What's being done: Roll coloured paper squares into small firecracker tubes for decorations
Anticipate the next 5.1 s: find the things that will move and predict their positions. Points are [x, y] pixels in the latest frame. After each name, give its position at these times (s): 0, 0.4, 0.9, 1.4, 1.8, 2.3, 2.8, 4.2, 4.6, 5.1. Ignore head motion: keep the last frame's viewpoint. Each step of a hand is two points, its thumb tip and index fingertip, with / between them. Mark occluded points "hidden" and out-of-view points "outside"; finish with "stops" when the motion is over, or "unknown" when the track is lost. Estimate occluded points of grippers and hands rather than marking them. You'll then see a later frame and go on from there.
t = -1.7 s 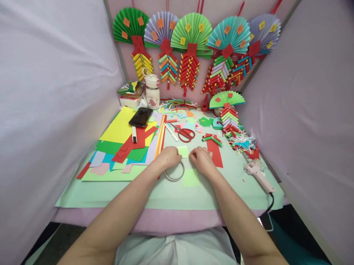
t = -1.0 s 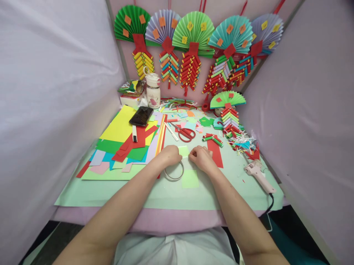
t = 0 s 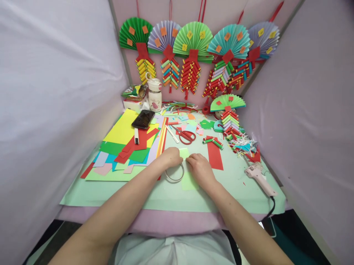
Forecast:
roll of double-sided tape: [174, 172] [170, 171] [169, 171] [169, 171] [169, 172] [169, 170] [170, 171] [172, 165] [169, 158] [171, 167]
red-handled scissors: [183, 135] [183, 135] [183, 135] [182, 134] [187, 138] [203, 168] [198, 170] [197, 171] [193, 144] [189, 139]
left hand: [180, 159]/[178, 160] [176, 158]/[174, 160] [175, 158]/[175, 160] [174, 159]/[175, 161] [174, 159]/[175, 161] [176, 158]/[175, 161] [176, 159]/[174, 161] [180, 153]/[178, 156] [176, 146]/[172, 149] [181, 157]/[176, 159]
right hand: [190, 162]/[186, 163] [189, 166]/[185, 162] [189, 168]/[181, 160] [190, 140]/[189, 139] [191, 141]/[193, 142] [205, 172]/[205, 165] [201, 173]/[199, 167] [202, 174]/[199, 170] [196, 147]/[197, 147] [187, 149]/[183, 146]

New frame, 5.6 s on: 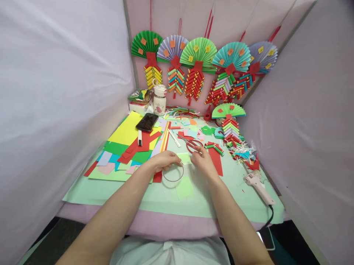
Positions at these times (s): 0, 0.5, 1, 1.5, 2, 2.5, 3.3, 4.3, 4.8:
roll of double-sided tape: [173, 171] [173, 171] [170, 159] [172, 163] [178, 169] [176, 170] [174, 167] stops
light green paper square: [185, 158] [184, 157] [185, 153] [186, 159] [186, 166] stops
left hand: [184, 161]/[179, 164] [183, 161]/[181, 164] [176, 148]/[174, 151] [180, 151]/[178, 154] [186, 157]/[184, 158] [183, 157]/[179, 162] [182, 159]/[177, 161] unknown
right hand: [195, 153]/[193, 148] [188, 163]/[189, 153] [193, 159]/[188, 157] [191, 166]/[183, 165] [187, 155]/[187, 159] [190, 155]/[189, 158] [191, 155]/[189, 159] [191, 157]/[190, 160] [193, 158]/[188, 157]

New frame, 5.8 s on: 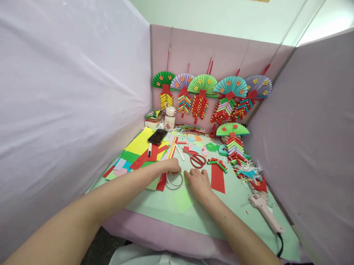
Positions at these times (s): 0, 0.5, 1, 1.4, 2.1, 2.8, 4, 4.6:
roll of double-sided tape: [174, 179] [174, 179] [174, 179] [175, 178] [175, 180] [172, 178] [173, 161] [172, 161]
red-handled scissors: [194, 158] [194, 158] [193, 159] [202, 173] [198, 183] [196, 182] [196, 161] [196, 161]
right hand: [191, 178]/[186, 173] [191, 179]/[183, 172] [197, 158]/[198, 158] [204, 176]/[206, 175] [201, 185]/[200, 181] [199, 185]/[199, 183] [184, 181]/[179, 176] [194, 176]/[189, 172]

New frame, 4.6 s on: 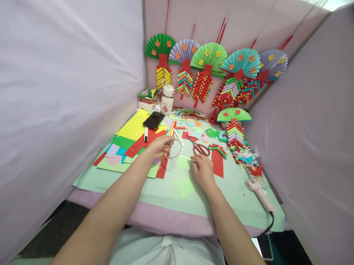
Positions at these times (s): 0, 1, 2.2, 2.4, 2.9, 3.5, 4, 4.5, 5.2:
roll of double-sided tape: [173, 148] [174, 150] [177, 176] [178, 178] [175, 176] stops
light green paper square: [185, 186] [189, 178] stops
left hand: [176, 139]/[172, 141] [178, 140]/[174, 142] [189, 168]/[188, 168] [190, 170]/[189, 169] [186, 164]/[179, 169] [182, 166]/[177, 171] [180, 169]/[178, 173] stops
right hand: [196, 163]/[190, 159] [193, 180]/[187, 171] [196, 170]/[192, 171] [194, 167]/[192, 171] [195, 165]/[194, 169] [195, 168]/[194, 171] stops

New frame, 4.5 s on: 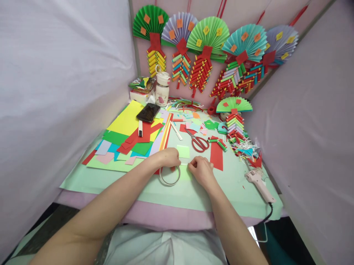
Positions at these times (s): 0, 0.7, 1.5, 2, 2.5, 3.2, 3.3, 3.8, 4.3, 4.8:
red-handled scissors: [197, 141] [197, 141] [197, 141] [197, 141] [197, 141] [200, 148] [203, 155] [198, 179] [195, 177] [195, 177]
right hand: [192, 165]/[193, 168] [192, 165]/[193, 167] [190, 171]/[186, 169] [189, 172]/[185, 166] [188, 172]/[180, 163] [202, 150]/[205, 151] [204, 158]/[208, 158] [203, 186]/[202, 177] [198, 183]/[198, 175] [199, 183]/[197, 174]

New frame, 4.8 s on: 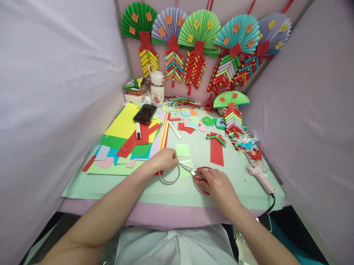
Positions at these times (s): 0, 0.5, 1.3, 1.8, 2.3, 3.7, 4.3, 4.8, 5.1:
roll of double-sided tape: [170, 172] [163, 165] [165, 162] [166, 164] [173, 176] [170, 186] stops
red-handled scissors: [196, 174] [203, 160] [194, 143] stops
light green paper square: [186, 169] [185, 171] [179, 174] [185, 168] [185, 162] stops
left hand: [175, 161]/[174, 162] [172, 155]/[170, 156] [172, 151]/[170, 153] [173, 153]/[172, 154] [183, 164]/[182, 166] [179, 168]/[179, 169] stops
right hand: [201, 180]/[198, 172] [206, 163]/[205, 157] [181, 172]/[177, 165] [188, 171]/[183, 166] [191, 168]/[187, 168] [192, 166]/[193, 170] [192, 166]/[193, 170] [194, 166]/[197, 170] [195, 171]/[189, 167]

